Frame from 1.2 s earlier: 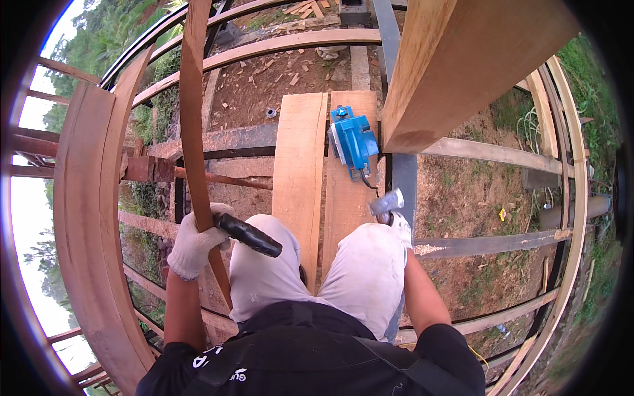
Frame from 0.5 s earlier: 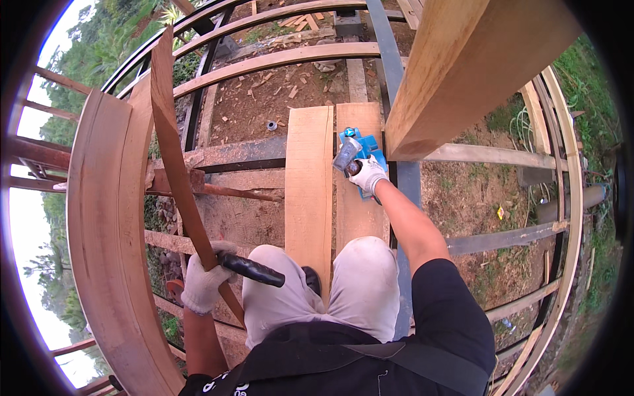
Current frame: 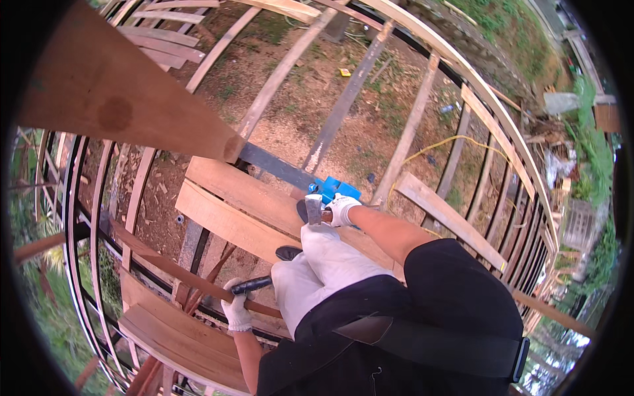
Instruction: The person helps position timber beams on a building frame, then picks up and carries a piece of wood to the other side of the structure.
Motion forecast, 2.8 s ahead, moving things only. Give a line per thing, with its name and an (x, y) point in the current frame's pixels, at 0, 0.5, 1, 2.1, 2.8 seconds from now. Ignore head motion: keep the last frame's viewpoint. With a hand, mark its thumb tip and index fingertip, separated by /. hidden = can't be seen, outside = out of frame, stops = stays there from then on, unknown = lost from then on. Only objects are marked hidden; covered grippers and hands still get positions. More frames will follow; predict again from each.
long narrow wooden strip: (183, 274) (209, 220) (297, 147) (469, 113) (452, 72)
blue electric planer: (335, 193) (450, 297) (429, 328) (470, 287) (488, 232)
steel-headed hatchet with wooden handle: (315, 210) (454, 290) (425, 328) (430, 282) hidden
black-headed hammer: (251, 285) (269, 272) (308, 236) (445, 155) (443, 106)
left hand: (244, 291)/(238, 281) (256, 278)/(256, 263) (296, 235)/(297, 226) (442, 147)/(443, 144) (439, 97)/(436, 95)
right hand: (332, 226)/(328, 215) (441, 285)/(445, 283) (418, 321)/(420, 324) (423, 277)/(420, 280) (443, 243)/(444, 251)

